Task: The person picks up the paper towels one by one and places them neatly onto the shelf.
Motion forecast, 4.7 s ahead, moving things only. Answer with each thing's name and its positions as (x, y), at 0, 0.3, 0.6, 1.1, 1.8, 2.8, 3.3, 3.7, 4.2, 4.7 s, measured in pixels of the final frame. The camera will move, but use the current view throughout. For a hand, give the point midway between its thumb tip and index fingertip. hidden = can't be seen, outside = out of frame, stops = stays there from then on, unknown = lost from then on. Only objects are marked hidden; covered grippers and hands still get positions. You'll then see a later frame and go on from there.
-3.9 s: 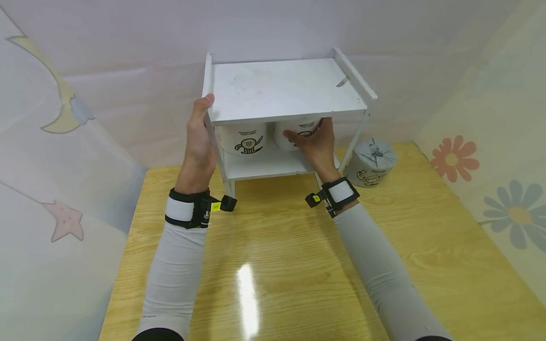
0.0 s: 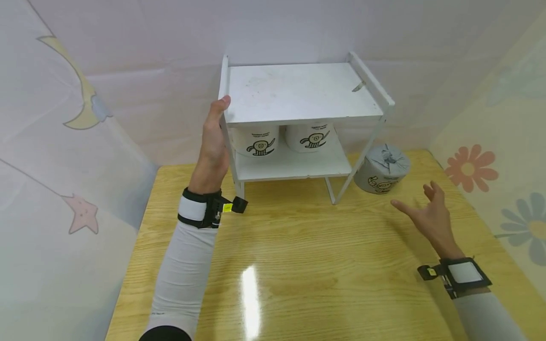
gray wrapped paper roll: (381, 170) (381, 170) (381, 170) (381, 170) (383, 170) (382, 169) (383, 172) (385, 178) (384, 185) (391, 190)
right hand: (423, 191) (418, 181) (414, 175) (411, 169) (397, 166) (397, 164) (398, 167) (401, 172) (402, 181) (408, 186)

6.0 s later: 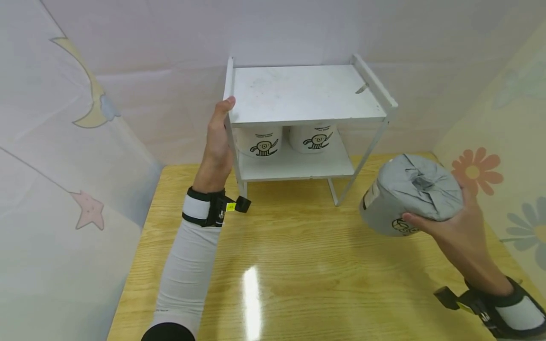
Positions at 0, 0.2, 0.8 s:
gray wrapped paper roll: (408, 195) (409, 195) (402, 183)
right hand: (432, 196) (433, 195) (428, 182)

